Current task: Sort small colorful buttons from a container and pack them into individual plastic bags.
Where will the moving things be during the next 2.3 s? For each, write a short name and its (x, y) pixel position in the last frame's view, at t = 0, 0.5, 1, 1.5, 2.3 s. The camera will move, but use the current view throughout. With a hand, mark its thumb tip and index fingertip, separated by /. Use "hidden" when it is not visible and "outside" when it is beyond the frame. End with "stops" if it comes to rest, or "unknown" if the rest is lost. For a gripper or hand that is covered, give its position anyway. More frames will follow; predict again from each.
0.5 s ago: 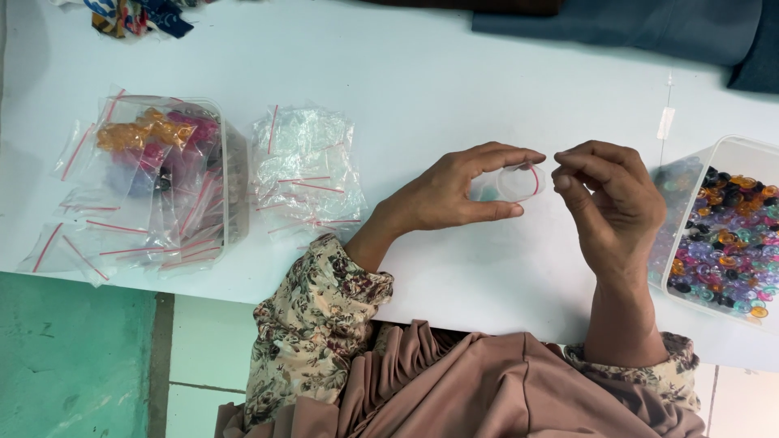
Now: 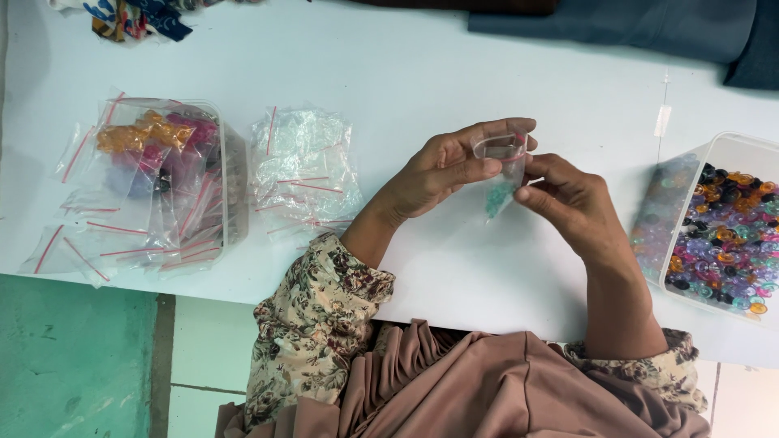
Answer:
small clear zip bag with teal buttons: (502, 173) (549, 142) (531, 135) (531, 141) (501, 141)
left hand: (499, 168)/(528, 124) (518, 189)/(522, 167) (518, 173)/(518, 156) (511, 158)/(512, 153) (500, 157)/(499, 151)
right hand: (511, 191)/(508, 170) (537, 165)/(540, 156) (519, 180)/(526, 176) (516, 180)/(530, 184) (520, 174)/(523, 164)

